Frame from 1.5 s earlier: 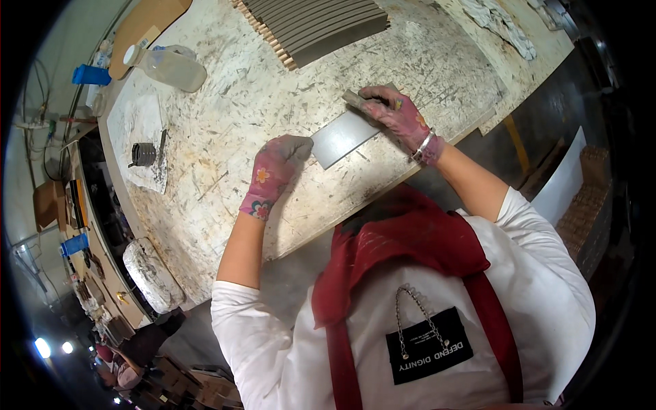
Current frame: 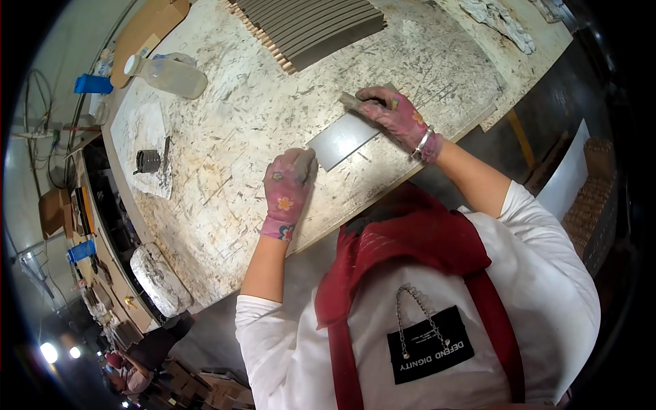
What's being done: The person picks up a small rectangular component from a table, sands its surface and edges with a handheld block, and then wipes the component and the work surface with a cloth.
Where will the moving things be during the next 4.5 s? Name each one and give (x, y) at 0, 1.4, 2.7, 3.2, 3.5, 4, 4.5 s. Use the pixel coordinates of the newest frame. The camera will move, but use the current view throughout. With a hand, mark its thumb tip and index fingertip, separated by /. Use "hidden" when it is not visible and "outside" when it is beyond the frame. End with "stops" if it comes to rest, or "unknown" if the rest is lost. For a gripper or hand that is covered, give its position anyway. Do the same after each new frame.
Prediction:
gray sanding block: (358, 107) (356, 106) (355, 108) (354, 107) (355, 107) (356, 107) (381, 96)
left hand: (311, 164)/(311, 156) (309, 162)/(309, 158) (314, 164)/(312, 155) (327, 190)/(318, 184) (323, 178)/(317, 170) (292, 171)/(295, 167) (312, 180)/(304, 162)
right hand: (359, 109)/(358, 99) (358, 108)/(358, 100) (358, 111)/(357, 99) (360, 112)/(360, 100) (359, 110)/(359, 100) (362, 106)/(359, 100) (394, 87)/(377, 89)

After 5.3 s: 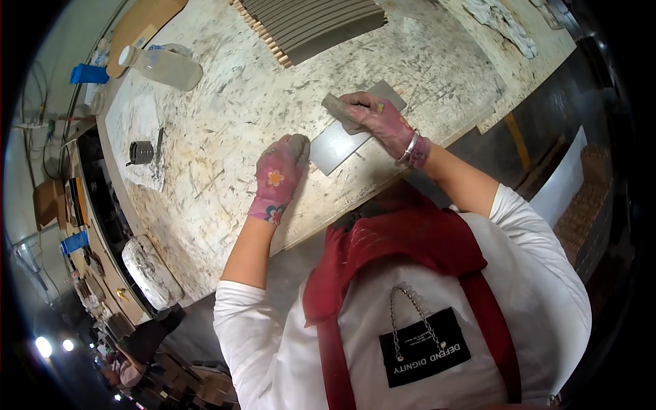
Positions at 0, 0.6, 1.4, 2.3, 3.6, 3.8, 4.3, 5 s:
gray rectangular panel with dowels: (355, 130) (352, 130) (351, 130) (356, 127) (356, 128) (354, 129) (364, 119) (361, 122)
gray sanding block: (343, 114) (344, 113) (389, 82) (312, 162) (309, 158) (317, 61) (407, 73) (479, 11)
left hand: (310, 151)/(304, 144) (309, 151)/(303, 141) (301, 177)/(296, 166) (400, 145)/(382, 128) (395, 144)/(382, 127) (391, 144)/(380, 120) (365, 144)/(345, 108) (373, 167)/(373, 151)
right hand: (346, 110)/(340, 105) (346, 109)/(340, 104) (403, 78)/(388, 77) (329, 152)/(310, 154) (320, 149)/(309, 149) (326, 68)/(312, 50) (412, 76)/(405, 63) (482, 7)/(485, 6)

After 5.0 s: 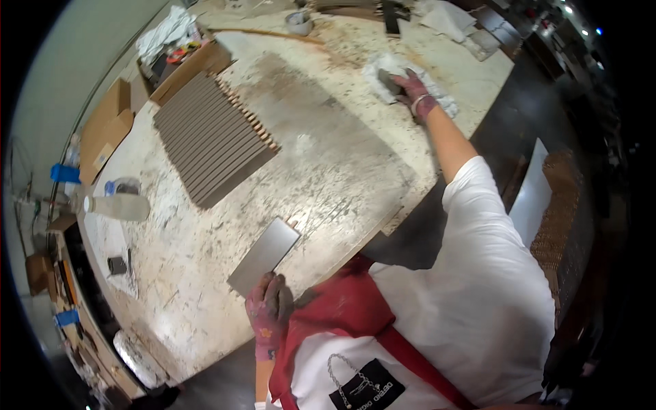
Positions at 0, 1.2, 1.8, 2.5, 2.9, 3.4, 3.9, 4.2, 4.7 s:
gray rectangular panel with dowels: (264, 256) (261, 262) (261, 262) (257, 264) (259, 261) (258, 264) (258, 269) (259, 268) (253, 259)
gray sanding block: (391, 82) (299, 210) (322, 210) (276, 207) (274, 208) (273, 206) (272, 208) (271, 209) (266, 216)
stained white cloth: (408, 85) (156, 330) (222, 246) (191, 270) (198, 293) (202, 304) (172, 324) (185, 309) (193, 258)
left hand: (281, 290)/(278, 278) (136, 316)/(120, 306) (236, 210)/(231, 199) (264, 265)/(257, 244) (252, 271)/(239, 252) (263, 288)/(251, 267) (190, 302)/(179, 295) (216, 293)/(211, 288) (230, 259)/(222, 255)
right hand: (391, 78)/(398, 72) (317, 196)/(282, 198) (343, 206)/(307, 200) (288, 202)/(273, 200) (286, 203)/(273, 202) (284, 201)/(273, 200) (284, 203)/(270, 201) (283, 203)/(271, 200) (273, 210)/(266, 206)

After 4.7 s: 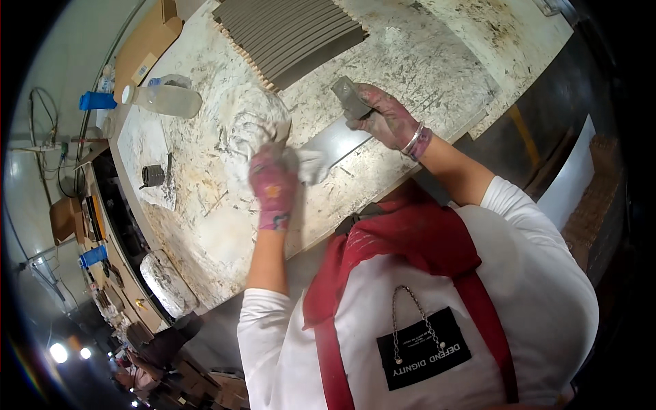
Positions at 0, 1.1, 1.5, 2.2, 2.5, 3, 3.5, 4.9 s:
gray rectangular panel with dowels: (333, 143) (341, 139) (329, 152) (309, 157) (313, 158) (323, 132) (321, 141) (341, 147)
gray sanding block: (351, 98) (420, 78) (410, 90) (313, 99) (317, 97) (348, 92) (374, 125) (292, 185)
stained white cloth: (261, 135) (220, 162) (220, 162) (241, 173) (270, 162) (229, 181) stops
left hand: (299, 149)/(289, 145) (328, 172)/(317, 135) (302, 170)/(305, 158) (257, 182)/(240, 175) (277, 201)/(266, 190) (328, 154)/(312, 124) (314, 148)/(308, 125) (368, 156)/(356, 139)
right hand: (363, 90)/(351, 89) (438, 78)/(418, 70) (427, 90)/(405, 78) (319, 91)/(309, 91) (328, 87)/(318, 85) (346, 96)/(347, 87) (374, 136)/(366, 115) (303, 179)/(288, 177)

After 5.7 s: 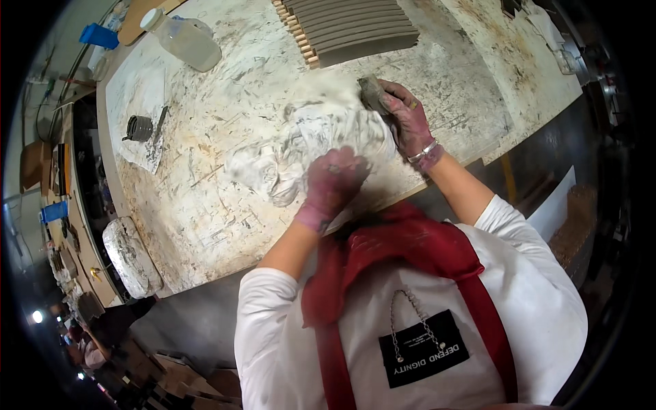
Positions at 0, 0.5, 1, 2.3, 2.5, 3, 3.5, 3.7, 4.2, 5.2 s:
gray rectangular panel with dowels: (359, 144) (354, 146) (352, 146) (349, 146) (344, 144) (332, 140) (350, 136) (332, 134) (333, 139) (332, 142)
gray sanding block: (373, 96) (371, 102) (369, 102) (285, 200) (285, 201) (286, 204) (425, 121) (433, 121) (376, 115) (385, 90)
stained white cloth: (313, 143) (297, 120) (263, 165) (311, 112) (374, 101) (232, 148) (206, 149) stops
left hand: (347, 166)/(343, 168) (319, 153)/(314, 144) (305, 195)/(299, 191) (324, 136)/(321, 110) (407, 150)/(409, 139) (206, 126)/(217, 100) (333, 179)/(327, 136) (301, 181)/(309, 151) (320, 179)/(323, 161) (288, 185)/(293, 178)
right hand: (385, 94)/(375, 81) (383, 99)/(372, 86) (379, 100)/(368, 88) (294, 209)/(280, 192) (291, 212)/(271, 195) (293, 212)/(274, 196) (433, 129)/(415, 111) (447, 123)/(432, 109) (384, 127)/(381, 101) (393, 94)/(389, 78)

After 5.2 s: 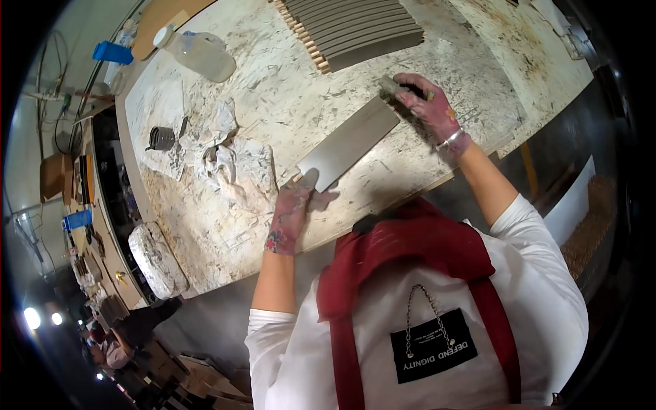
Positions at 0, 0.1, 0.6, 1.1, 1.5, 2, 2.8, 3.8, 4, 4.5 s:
gray rectangular panel with dowels: (348, 143) (349, 144) (350, 144) (349, 144) (348, 147) (351, 144) (336, 152) (271, 178) stops
gray sanding block: (395, 90) (396, 96) (406, 106) (370, 93) (366, 96) (387, 89) (428, 104) (464, 94) (444, 82) (457, 132)
stained white cloth: (226, 156) (226, 156) (217, 154) (301, 153) (295, 147) (266, 141) (282, 95) stops
gray rectangular panel with dowels: (377, 51) (377, 51) (377, 51) (377, 51) (377, 51) (377, 51) (377, 51) (391, 72) (396, 113) (395, 112)
left hand: (308, 187)/(313, 180) (292, 193)/(291, 184) (278, 173)/(278, 162) (316, 154)/(310, 134) (344, 161)/(338, 154) (261, 130)/(252, 111) (338, 177)/(335, 148) (389, 98)/(385, 62) (387, 134)/(390, 98) (399, 138)/(403, 106)
right hand: (402, 93)/(398, 77) (403, 100)/(399, 84) (412, 104)/(405, 93) (377, 92)/(370, 85) (370, 95)/(367, 86) (398, 89)/(389, 82) (442, 101)/(429, 98) (474, 93)/(463, 90) (447, 82)/(442, 76) (459, 136)/(455, 123)

